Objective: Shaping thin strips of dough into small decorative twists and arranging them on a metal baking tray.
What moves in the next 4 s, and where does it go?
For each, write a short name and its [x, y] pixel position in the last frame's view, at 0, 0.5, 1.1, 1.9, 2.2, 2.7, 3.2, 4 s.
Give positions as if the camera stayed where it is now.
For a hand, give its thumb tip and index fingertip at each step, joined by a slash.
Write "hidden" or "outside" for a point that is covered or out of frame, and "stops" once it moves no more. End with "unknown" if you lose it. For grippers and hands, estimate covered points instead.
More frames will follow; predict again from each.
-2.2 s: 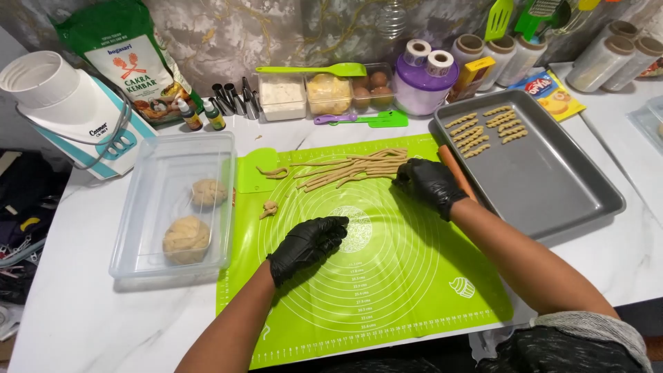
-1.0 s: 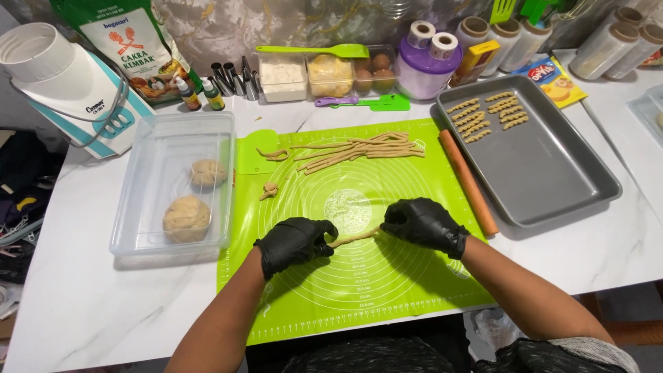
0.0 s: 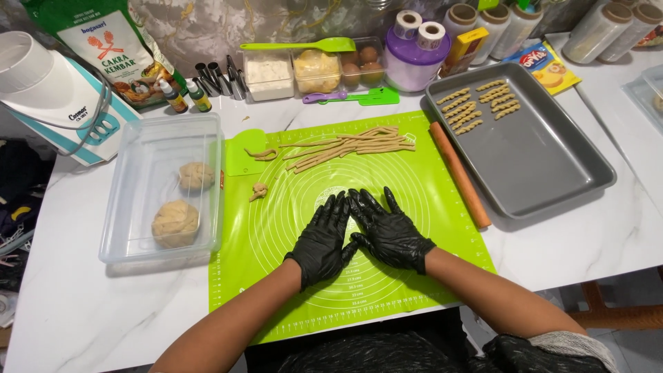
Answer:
left hand: [359, 244]/[350, 203] [362, 249]/[352, 206] [356, 289]/[343, 238] [352, 281]/[337, 224] [360, 277]/[340, 222] [356, 276]/[337, 218] [342, 250]/[332, 212] [336, 277]/[334, 245]
right hand: [351, 236]/[346, 206] [347, 229]/[347, 208] [367, 260]/[357, 221] [355, 251]/[349, 214] [357, 254]/[353, 216] [356, 252]/[353, 211] [361, 232]/[359, 196] [373, 193]/[360, 184]

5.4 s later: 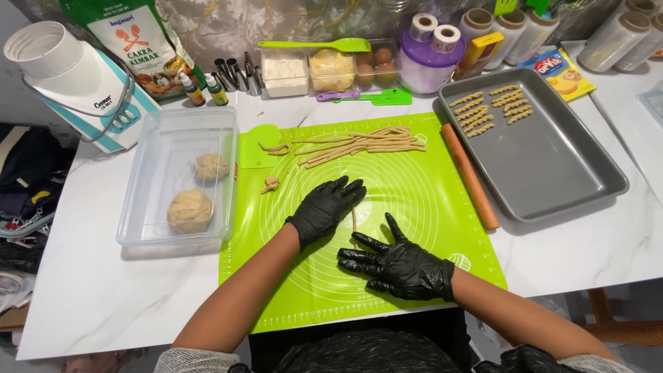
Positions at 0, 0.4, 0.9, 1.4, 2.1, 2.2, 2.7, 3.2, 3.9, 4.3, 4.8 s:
thin dough strip: [354, 221] [359, 221] [355, 210] [352, 206] [349, 195] stops
left hand: [348, 209]/[365, 192] [339, 209]/[349, 193] [349, 207]/[351, 197] [344, 200]/[345, 191] [338, 197]/[340, 184] [339, 196]/[341, 185] [340, 195]/[342, 183] [337, 194]/[341, 183] [337, 192]/[339, 184] [339, 195]/[339, 186] [331, 190]/[336, 188]
right hand: [365, 286]/[342, 264] [390, 262]/[366, 259] [359, 213]/[359, 206] [347, 182]/[334, 176] [352, 203]/[351, 190] [350, 204]/[351, 188] [357, 198]/[356, 182] [355, 197]/[353, 180] [359, 190]/[355, 183] [355, 196]/[354, 183] [354, 197]/[354, 185]

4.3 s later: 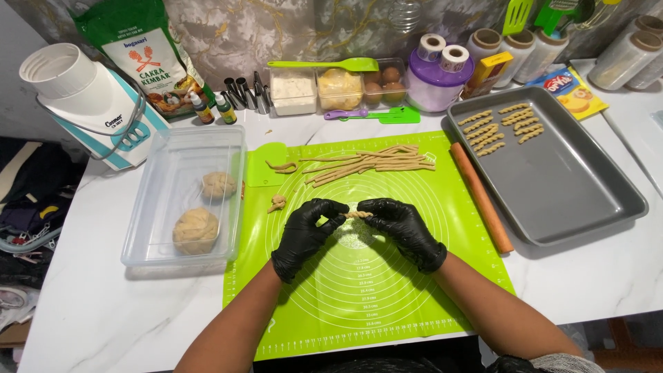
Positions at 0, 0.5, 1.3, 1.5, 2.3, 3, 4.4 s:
thin dough strip: [357, 214] [354, 216] [353, 215] [354, 218] [422, 199] [491, 156] [495, 156]
left hand: [347, 217]/[347, 208] [339, 212]/[343, 210] [342, 216]/[347, 209] [344, 222]/[348, 213] [338, 223]/[349, 217] [347, 243]/[357, 218] [319, 214]/[325, 200]
right hand: [364, 218]/[363, 205] [363, 219]/[362, 206] [361, 220]/[360, 207] [360, 220]/[358, 206] [428, 193]/[420, 185] [495, 157]/[497, 147] [380, 202]/[378, 186]

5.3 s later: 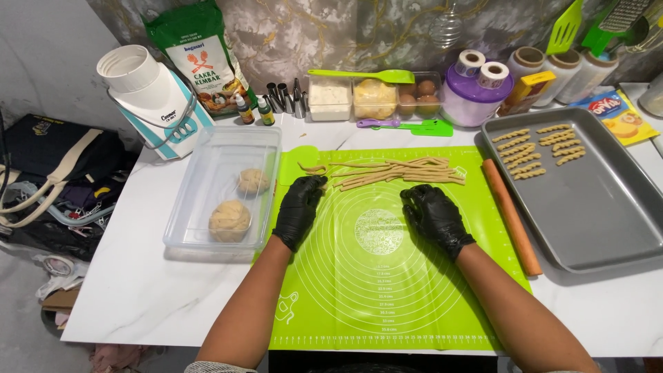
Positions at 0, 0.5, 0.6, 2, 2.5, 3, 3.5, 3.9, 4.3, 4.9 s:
small dough scrap lump: [323, 186] [318, 188] [311, 185] [333, 201] [316, 201] [299, 197] [282, 200] [277, 200] [277, 199] [269, 205]
left hand: [322, 190]/[327, 181] [320, 187]/[323, 183] [316, 182]/[316, 174] [338, 206]/[331, 173] [325, 204]/[322, 168] [179, 188]/[167, 183] [184, 191]/[180, 192] [182, 192]/[180, 195] [187, 191]/[180, 185] [177, 194]/[180, 185]
right hand: [405, 210]/[405, 194] [405, 210]/[406, 194] [404, 209]/[406, 193] [358, 223]/[352, 193] [319, 212]/[315, 201] [294, 201]/[297, 200] [275, 203]/[280, 206] [268, 204]/[272, 206] [270, 203]/[272, 203] [257, 202]/[255, 190]

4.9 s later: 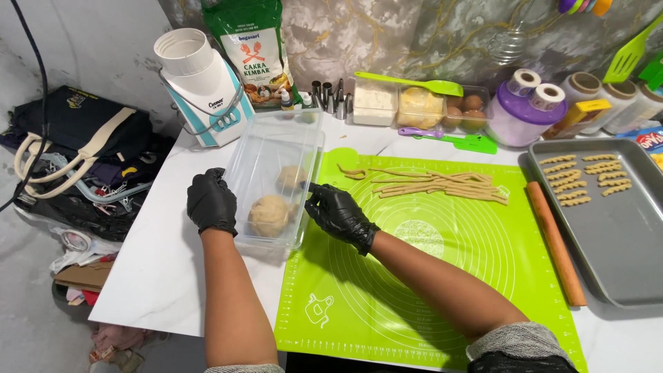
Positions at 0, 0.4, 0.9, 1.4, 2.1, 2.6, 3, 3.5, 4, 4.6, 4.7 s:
small dough scrap lump: [309, 207] [302, 211] [294, 215] stops
thin dough strip: [477, 196] [477, 196] [477, 196] [477, 196] [475, 198] [488, 211] [435, 246] [440, 261] [431, 238] [429, 256] [426, 250]
left hand: [218, 185]/[221, 176] [255, 165]/[262, 146] [381, 208]/[392, 195] [435, 204]/[441, 191] [444, 199]/[451, 193] [477, 215]/[479, 207] [410, 240]/[414, 236] [424, 286]/[436, 251] [433, 266]/[432, 226] [433, 309]/[431, 257] [440, 298]/[434, 248]
right hand: [305, 203]/[303, 190] [375, 219]/[367, 208] [479, 225]/[480, 208] [497, 210]/[500, 197] [495, 215]/[498, 203] [493, 217]/[495, 208] [461, 255]/[459, 247] [446, 276]/[443, 253] [425, 262]/[429, 226] [432, 298]/[435, 256] [430, 288]/[431, 250]

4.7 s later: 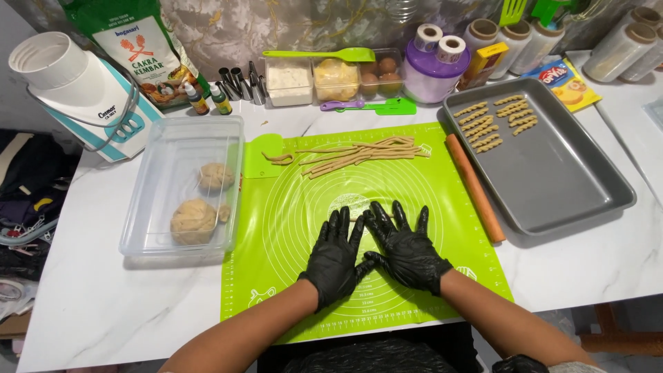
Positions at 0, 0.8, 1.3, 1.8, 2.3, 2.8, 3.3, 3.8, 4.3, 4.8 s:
thin dough strip: [357, 219] [372, 218] [366, 212] [370, 221] [360, 231] [362, 230] [358, 230] stops
left hand: [376, 262]/[363, 215] [373, 270]/[359, 220] [364, 257]/[357, 210] [330, 237]/[342, 224] [341, 274]/[345, 241] [371, 320]/[375, 272] [353, 285]/[359, 246] [354, 209]/[378, 186] [322, 225]/[344, 203] [335, 209]/[335, 204]
right hand: [366, 255]/[364, 218] [370, 259]/[366, 219] [368, 247]/[372, 203] [401, 212]/[397, 211] [390, 211]/[378, 198] [367, 212]/[352, 186] [362, 209]/[347, 179] [354, 297]/[332, 270] [385, 295]/[362, 268] [380, 268]/[373, 271]

